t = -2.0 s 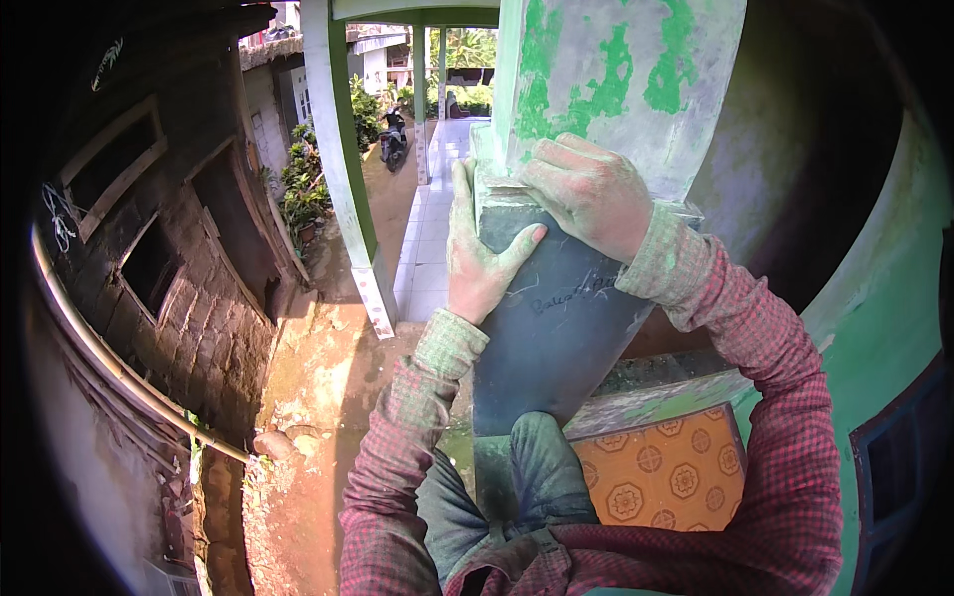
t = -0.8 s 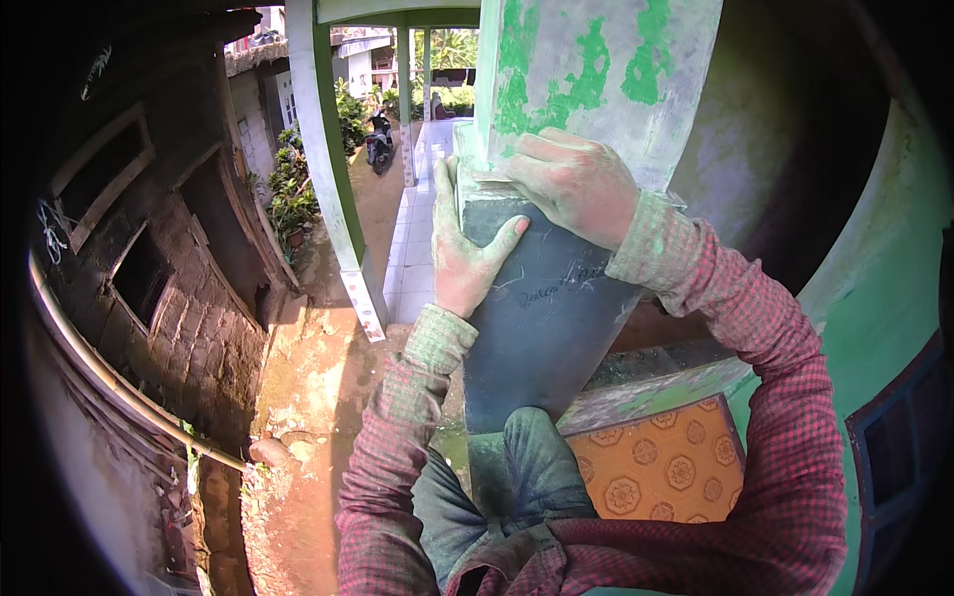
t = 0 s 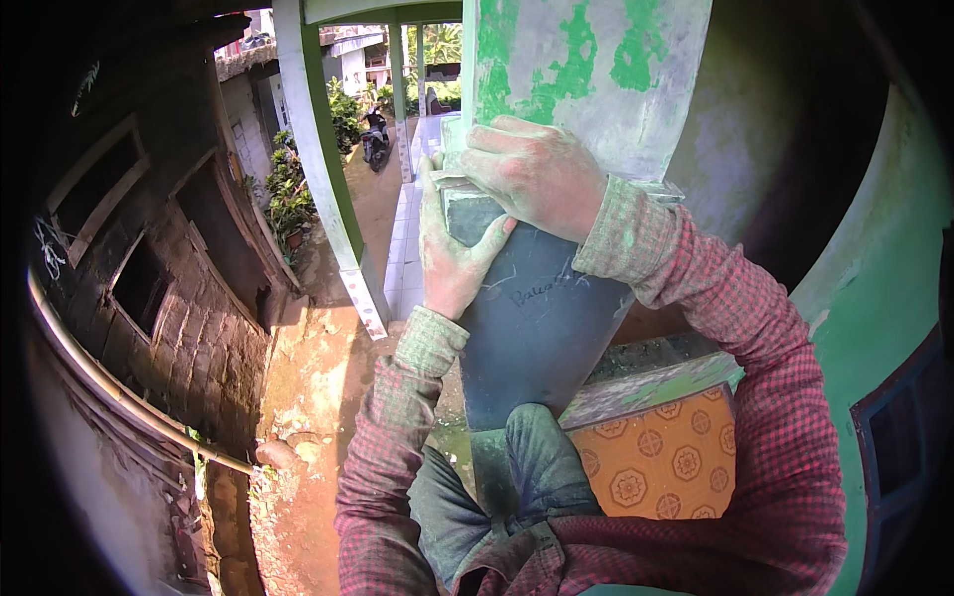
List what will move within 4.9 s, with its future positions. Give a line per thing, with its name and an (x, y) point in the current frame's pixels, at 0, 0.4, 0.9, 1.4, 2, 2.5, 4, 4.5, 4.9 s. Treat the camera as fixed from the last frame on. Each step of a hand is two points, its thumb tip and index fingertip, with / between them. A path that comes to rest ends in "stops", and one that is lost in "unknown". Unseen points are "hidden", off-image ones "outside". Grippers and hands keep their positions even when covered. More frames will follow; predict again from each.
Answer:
folded piece of sandpaper: (453, 180) (488, 176) (470, 162) (466, 155) (461, 144) (459, 171) (506, 99) (475, 135) (482, 123)
right hand: (495, 180)/(484, 169) (519, 181)/(502, 170) (502, 171)/(483, 151) (502, 169)/(498, 160) (496, 149)/(491, 140) (488, 172)/(488, 164) (533, 139)/(536, 134) (507, 149)/(509, 139) (519, 151)/(518, 143)

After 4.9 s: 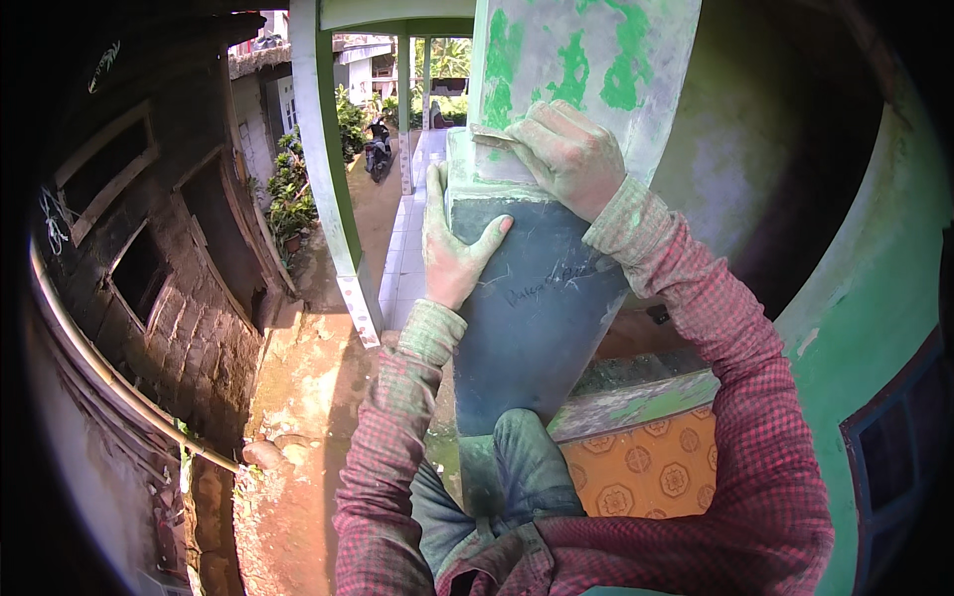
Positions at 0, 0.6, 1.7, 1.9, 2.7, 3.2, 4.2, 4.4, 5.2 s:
folded piece of sandpaper: (492, 137) (485, 170) (483, 179) (481, 185) (487, 183) (481, 170) (477, 181) (475, 181) (493, 169)
left hand: (511, 222)/(433, 168) (513, 223)/(437, 167) (456, 180)/(451, 173) (452, 184)/(452, 175) (451, 187)/(457, 171) (445, 165)/(448, 160) (476, 199)/(461, 164) (476, 207)/(465, 163) (485, 189)/(474, 153)
right hand: (522, 163)/(522, 156) (515, 177)/(514, 169) (518, 179)/(501, 163) (518, 188)/(491, 173) (526, 188)/(499, 168) (516, 211)/(497, 142) (515, 189)/(499, 168) (516, 186)/(496, 161) (519, 178)/(508, 151)

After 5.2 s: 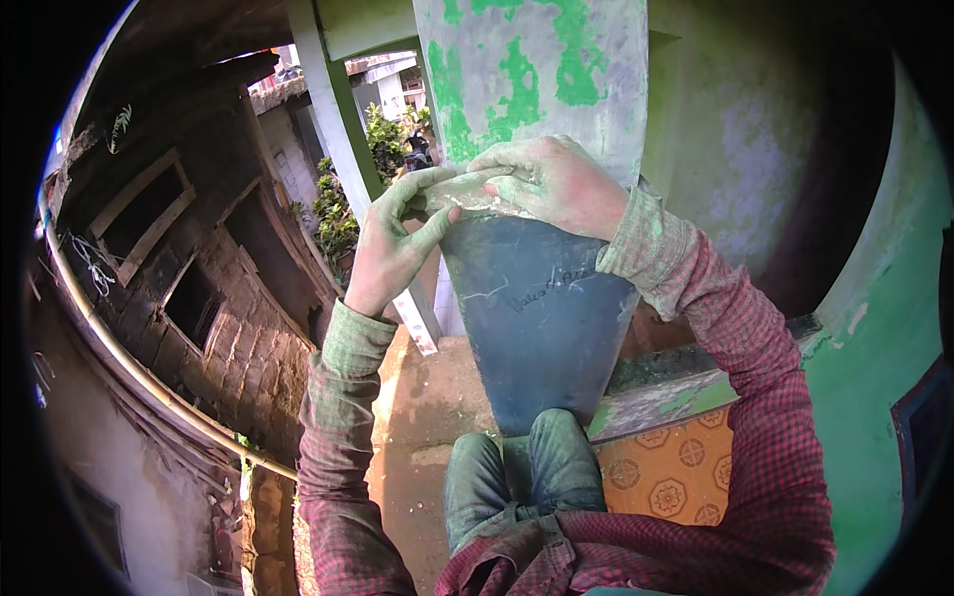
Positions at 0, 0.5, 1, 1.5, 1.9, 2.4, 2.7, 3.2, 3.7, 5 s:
folded piece of sandpaper: (464, 189) (458, 198) (457, 196) (466, 195) (490, 202) (452, 202) (460, 201) (492, 200) (464, 202) (519, 194)
left hand: (459, 210)/(447, 176) (439, 201)/(452, 184) (459, 207)/(458, 185) (463, 207)/(459, 191) (505, 250)/(457, 202) (502, 253)/(448, 205) stops
right hand: (484, 195)/(475, 169) (489, 214)/(458, 186) (497, 202)/(471, 181) (483, 205)/(487, 194) (518, 202)/(522, 202) (494, 196)/(493, 190) (508, 199)/(501, 197) (516, 198)/(513, 199) (506, 196)/(500, 198) (546, 189)/(541, 192)

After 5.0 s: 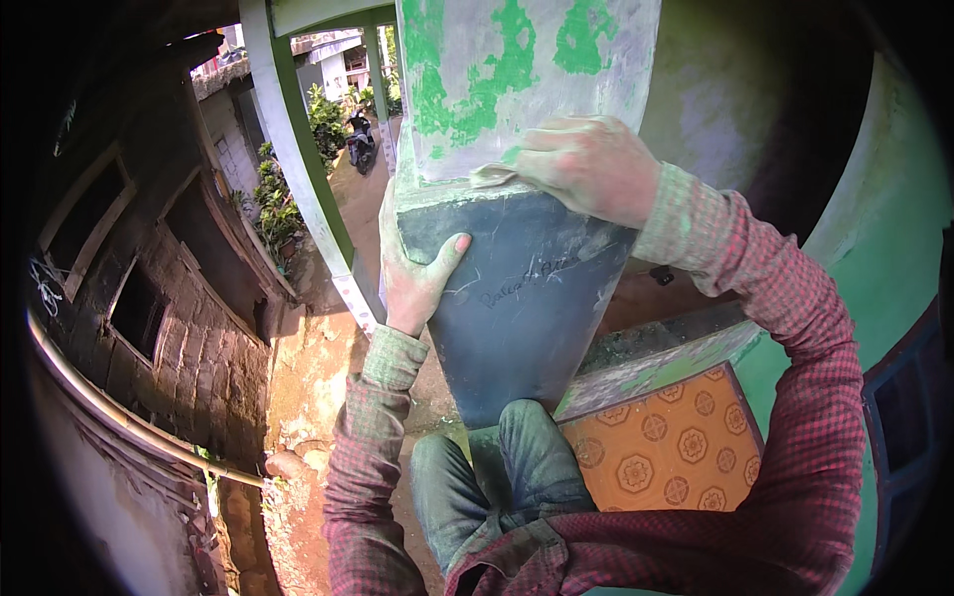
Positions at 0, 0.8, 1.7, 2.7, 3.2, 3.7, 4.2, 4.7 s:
folded piece of sandpaper: (495, 174) (565, 172) (546, 166) (496, 142) (505, 103) (496, 149) (509, 154) (581, 35)
left hand: (466, 239)/(405, 189) (460, 244)/(395, 193) (440, 240)/(396, 207) (454, 250)/(390, 202) (452, 246)/(392, 200) (460, 246)/(393, 192) (461, 244)/(386, 187) (454, 244)/(383, 192)
right hand: (527, 168)/(521, 172) (583, 174)/(580, 173) (573, 180)/(572, 182) (542, 162)/(542, 162) (542, 135)/(541, 128) (536, 143)/(541, 142) (555, 137)/(562, 134) (599, 77)/(606, 82)

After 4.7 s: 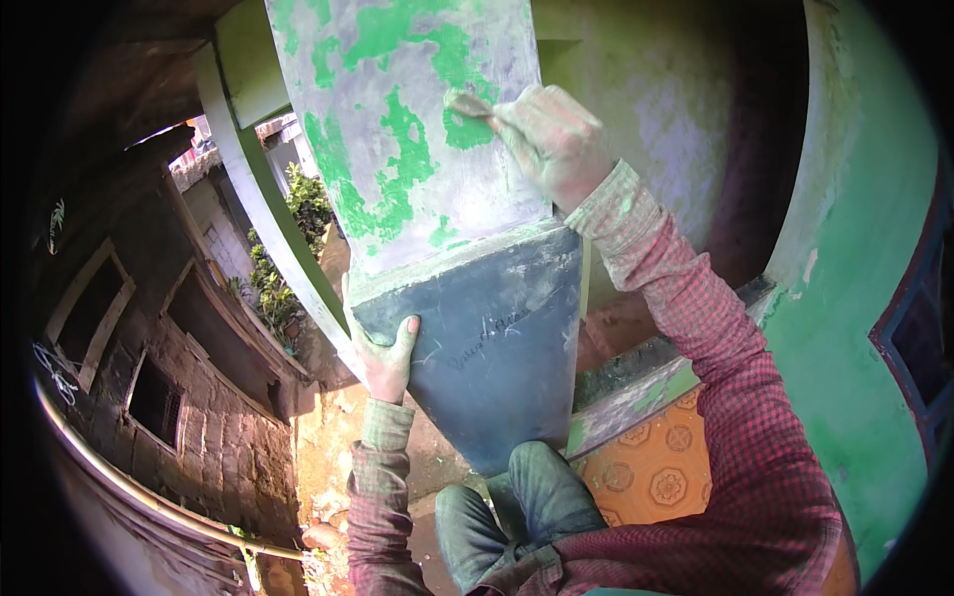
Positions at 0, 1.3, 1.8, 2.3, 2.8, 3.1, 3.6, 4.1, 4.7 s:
folded piece of sandpaper: (471, 106) (544, 216) (452, 236) (507, 224) (401, 256) (399, 324) (384, 371) (367, 192) (376, 249)
left hand: (417, 318)/(349, 282) (394, 316)/(354, 290) (393, 311)/(331, 279) (383, 319)/(341, 282) (439, 373)/(384, 334) (450, 392)/(398, 351) (453, 393)/(405, 360) (432, 351)/(379, 315) (410, 320)/(362, 281)
right hand: (497, 141)/(505, 144) (563, 213)/(563, 208) (482, 229)/(481, 219) (529, 228)/(512, 206) (425, 256)/(422, 239) (423, 315)/(420, 305) (416, 361)/(409, 357) (411, 198)/(403, 193) (404, 235)/(405, 227)

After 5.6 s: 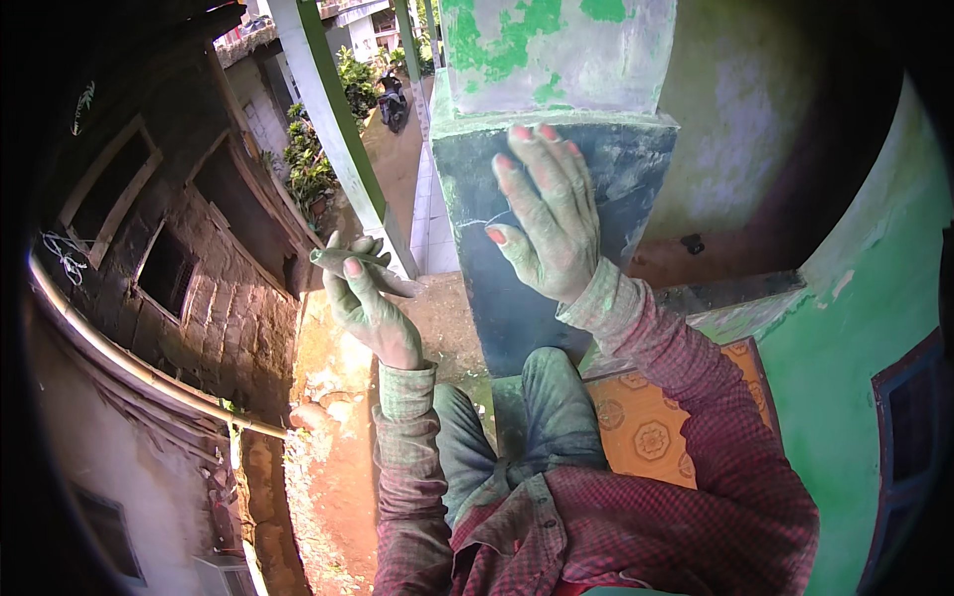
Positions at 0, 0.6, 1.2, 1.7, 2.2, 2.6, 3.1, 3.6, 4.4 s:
folded piece of sandpaper: (355, 265) (381, 286) (436, 159) (433, 160) (434, 153) (435, 148) (436, 168) (447, 188) (465, 219)
left hand: (347, 259)/(339, 235) (372, 275)/(348, 246) (456, 180)/(434, 150) (451, 188)/(430, 155) (446, 135)/(430, 97) (450, 182)/(434, 143) (446, 192)/(434, 161) (448, 114)/(434, 81) (453, 195)/(448, 165)
right hand: (482, 232)/(488, 168) (522, 130)/(519, 78) (534, 100)/(523, 59) (534, 102)/(522, 63) (541, 103)/(529, 65) (541, 106)/(531, 69) (673, 46)/(685, 30) (665, 72)/(648, 79) (675, 87)/(663, 109)

